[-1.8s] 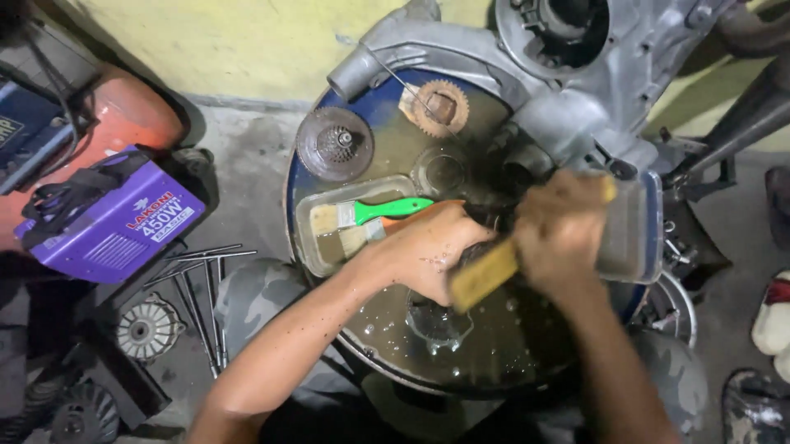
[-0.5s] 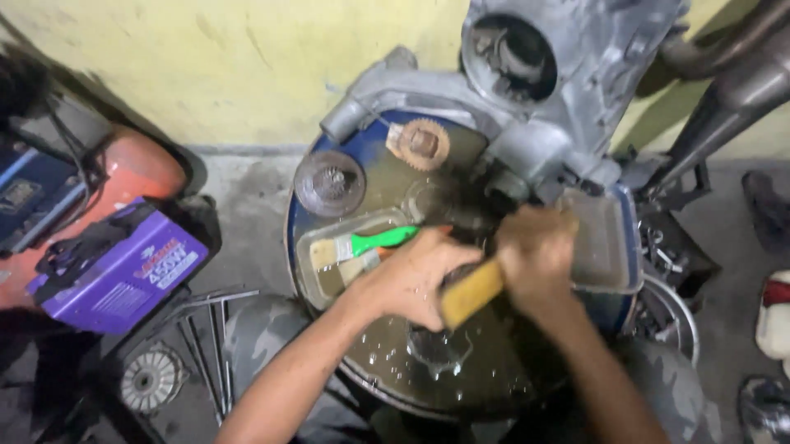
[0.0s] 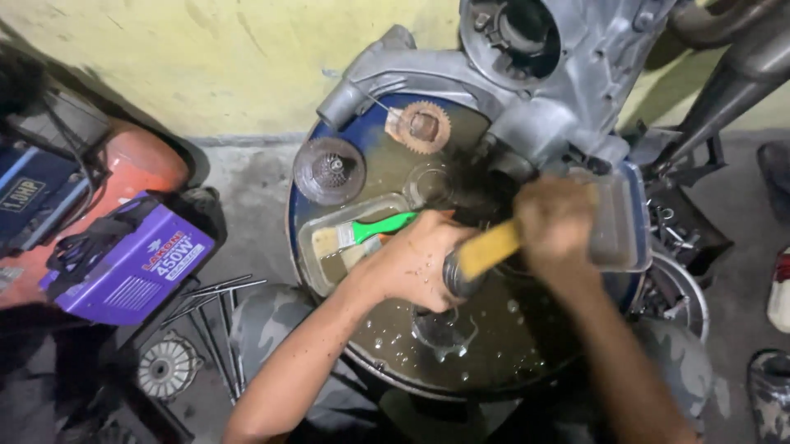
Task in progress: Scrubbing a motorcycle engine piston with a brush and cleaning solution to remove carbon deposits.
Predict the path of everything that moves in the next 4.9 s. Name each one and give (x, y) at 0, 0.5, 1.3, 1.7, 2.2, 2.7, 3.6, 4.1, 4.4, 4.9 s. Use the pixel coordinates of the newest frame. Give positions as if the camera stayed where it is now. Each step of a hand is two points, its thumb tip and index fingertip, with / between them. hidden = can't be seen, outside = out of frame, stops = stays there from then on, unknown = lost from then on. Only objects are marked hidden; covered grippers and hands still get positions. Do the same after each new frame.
wire brush with yellow wooden handle: (516, 234) (527, 222) (529, 228) (527, 239) (541, 226) (540, 229) (538, 224) (542, 228) (542, 233) (540, 239)
metal engine piston: (462, 271) (458, 252) (455, 233) (463, 239) (459, 244) (457, 250) (460, 245) (457, 242) (459, 252) (458, 248)
left hand: (470, 298)/(466, 263) (473, 280)/(470, 246) (478, 248)/(472, 214) (490, 265)/(487, 224) (482, 273)/(476, 236) (473, 282)/(475, 242) (481, 282)/(484, 240) (469, 272)/(484, 236) (471, 281)/(486, 239) (471, 286)/(483, 243)
right hand: (531, 189)/(528, 211) (541, 188)/(535, 201) (539, 194)/(541, 217) (544, 202)/(535, 220) (550, 191)/(549, 213) (544, 191)/(554, 221) (536, 191)/(538, 199) (545, 194)/(550, 225) (553, 193)/(550, 221) (552, 202)/(552, 216)

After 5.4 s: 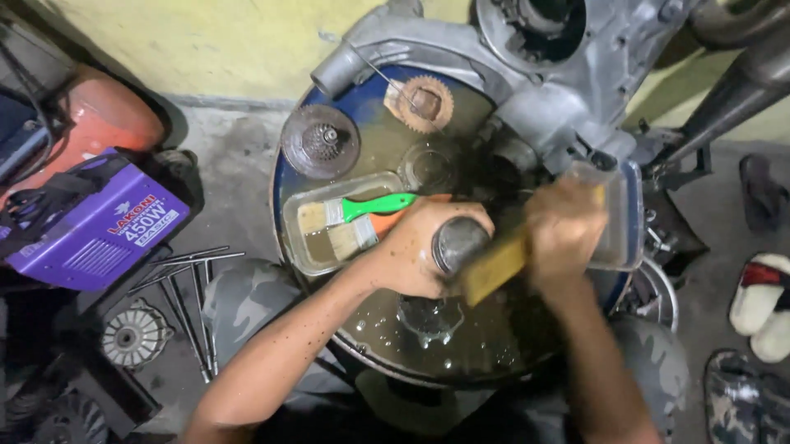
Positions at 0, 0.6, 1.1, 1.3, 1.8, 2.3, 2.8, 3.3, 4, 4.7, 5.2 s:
wire brush with yellow wooden handle: (526, 248) (536, 237) (519, 252) (566, 228) (524, 290) (492, 279) (512, 246) (526, 209) (502, 243) (531, 214) (531, 218)
metal engine piston: (460, 245) (459, 246) (459, 245) (451, 235) (446, 214) (452, 196) (435, 200) (452, 214) (453, 224) (446, 220) (452, 232)
left hand: (473, 287)/(492, 238) (471, 286)/(488, 234) (471, 282)/(484, 239) (457, 265)/(470, 230) (469, 240)/(454, 196) (478, 216)/(476, 172) (457, 224)/(455, 183) (475, 240)/(472, 202) (478, 252)/(473, 211) (472, 243)/(469, 201) (476, 256)/(473, 215)
right hand: (533, 201)/(533, 232) (531, 221)/(531, 245) (530, 217)/(526, 244) (584, 202)/(580, 215) (525, 314)/(521, 276) (480, 287)/(479, 267) (513, 272)/(516, 229) (528, 174)/(535, 205) (514, 201)/(521, 235) (539, 186)/(542, 206) (550, 187)/(534, 198)

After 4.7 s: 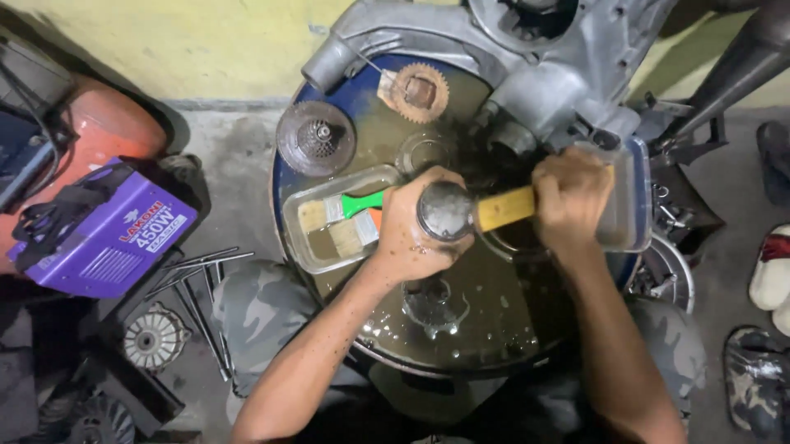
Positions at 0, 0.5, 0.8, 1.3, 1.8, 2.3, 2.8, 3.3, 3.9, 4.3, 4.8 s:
wire brush with yellow wooden handle: (535, 200) (534, 204) (530, 204) (521, 199) (536, 195) (516, 211) (531, 198) (541, 195) (529, 202) (505, 232) (498, 246)
metal engine piston: (444, 211) (452, 223) (451, 217) (445, 202) (466, 197) (465, 192) (461, 204) (463, 219) (458, 225) (458, 224) (470, 232)
left hand: (472, 233)/(466, 190) (477, 245)/(472, 204) (490, 258)/(482, 217) (463, 229)/(463, 187) (470, 225)/(478, 188) (475, 214)/(479, 179) (480, 234)/(484, 189) (482, 246)/(474, 206) (471, 248)/(467, 210) (482, 248)/(466, 212) (470, 247)/(473, 219)
right hand: (541, 170)/(546, 191) (552, 171)/(537, 183) (538, 168)/(539, 204) (541, 173)/(525, 186) (538, 172)/(541, 199) (521, 170)/(529, 207) (552, 170)/(540, 188) (550, 165)/(549, 198) (551, 175)/(541, 190) (506, 192)/(516, 227) (497, 203)/(501, 217)

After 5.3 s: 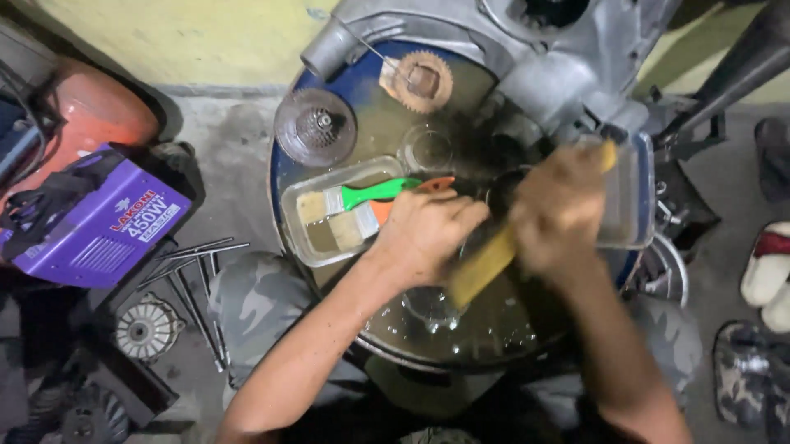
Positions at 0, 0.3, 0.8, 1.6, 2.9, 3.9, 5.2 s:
wire brush with yellow wooden handle: (520, 236) (518, 236) (525, 231) (533, 259) (530, 206) (509, 234) (518, 213)
metal engine piston: (467, 243) (468, 240) (420, 166) (429, 191) (464, 234) (459, 232) (464, 216)
left hand: (467, 226)/(477, 224) (471, 233)/(483, 231) (447, 202)/(410, 150) (446, 222)/(444, 171) (467, 274)/(478, 211) (471, 260)/(464, 226) (484, 262)/(472, 220)
right hand: (513, 204)/(525, 216) (517, 193)/(531, 215) (498, 247)/(523, 212) (528, 281)/(525, 260) (543, 165)/(551, 177) (514, 190)/(518, 199) (529, 176)/(540, 192)

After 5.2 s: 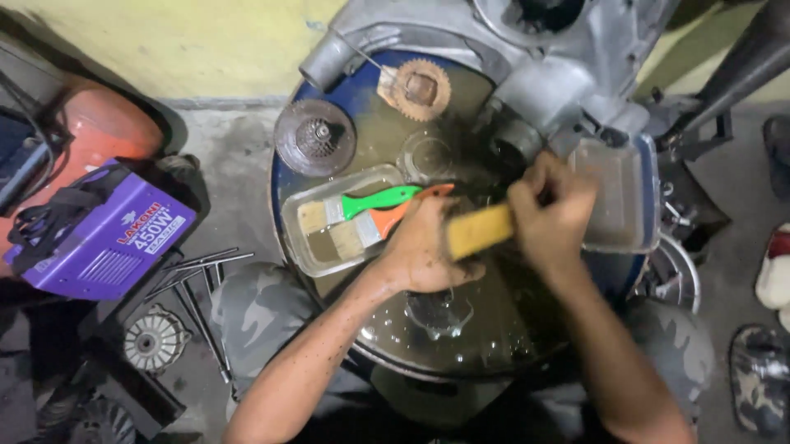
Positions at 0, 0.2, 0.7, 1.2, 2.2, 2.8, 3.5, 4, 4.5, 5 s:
wire brush with yellow wooden handle: (513, 220) (526, 196) (521, 212) (516, 222) (526, 217) (511, 246) (544, 208) (528, 235) (519, 250) (533, 214)
metal engine piston: (459, 224) (457, 217) (444, 206) (452, 214) (457, 219) (462, 226) (459, 227) (458, 229) (464, 236) (466, 221)
left hand: (481, 271)/(468, 228) (484, 268)/(472, 231) (458, 229)/(450, 200) (478, 224)/(461, 190) (479, 253)/(464, 193) (494, 249)/(469, 202) (494, 263)/(472, 216) (490, 245)/(468, 202) (492, 256)/(479, 212) (480, 248)/(479, 196)
right hand: (523, 182)/(535, 197) (538, 167)/(548, 182) (546, 176)/(546, 199) (541, 178)/(533, 193) (543, 181)/(545, 196) (521, 200)/(531, 224) (560, 169)/(572, 199) (549, 189)/(546, 214) (529, 193)/(541, 232) (554, 172)/(554, 168)

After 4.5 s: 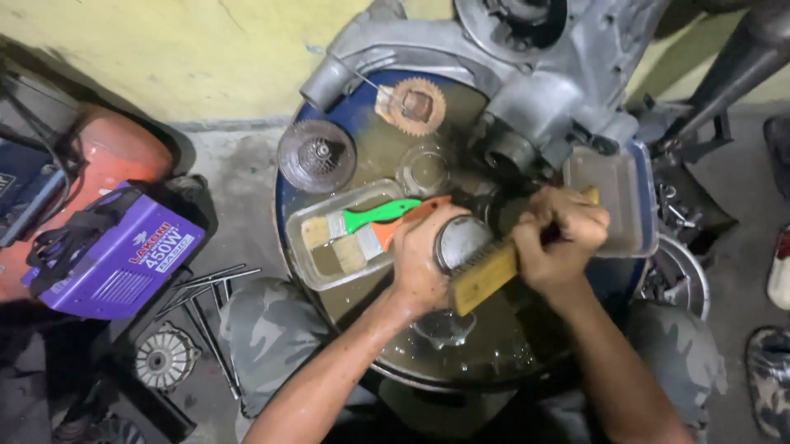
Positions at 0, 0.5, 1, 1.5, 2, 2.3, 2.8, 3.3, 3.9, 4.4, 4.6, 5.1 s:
wire brush with yellow wooden handle: (518, 257) (531, 221) (549, 210) (540, 227) (521, 262) (525, 262) (519, 259) (552, 217) (546, 230) (523, 255) (523, 259) (546, 227)
left hand: (492, 263)/(477, 221) (480, 256)/(476, 205) (476, 264)/(468, 210) (482, 268)/(470, 215) (492, 272)/(485, 228) (488, 254)/(482, 215) (490, 246)/(482, 209) (486, 256)/(478, 223) (487, 248)/(478, 225) (491, 249)/(488, 223) (493, 251)/(488, 230) (489, 270)/(482, 232)
right hand: (526, 201)/(539, 238) (550, 179)/(550, 176) (559, 175)/(572, 192) (562, 187)/(570, 205) (518, 214)/(541, 246) (532, 214)/(543, 238) (523, 208)/(534, 225) (561, 178)/(581, 197) (554, 184)/(570, 209) (528, 208)/(541, 226) (526, 211)/(538, 224) (551, 185)/(570, 212)

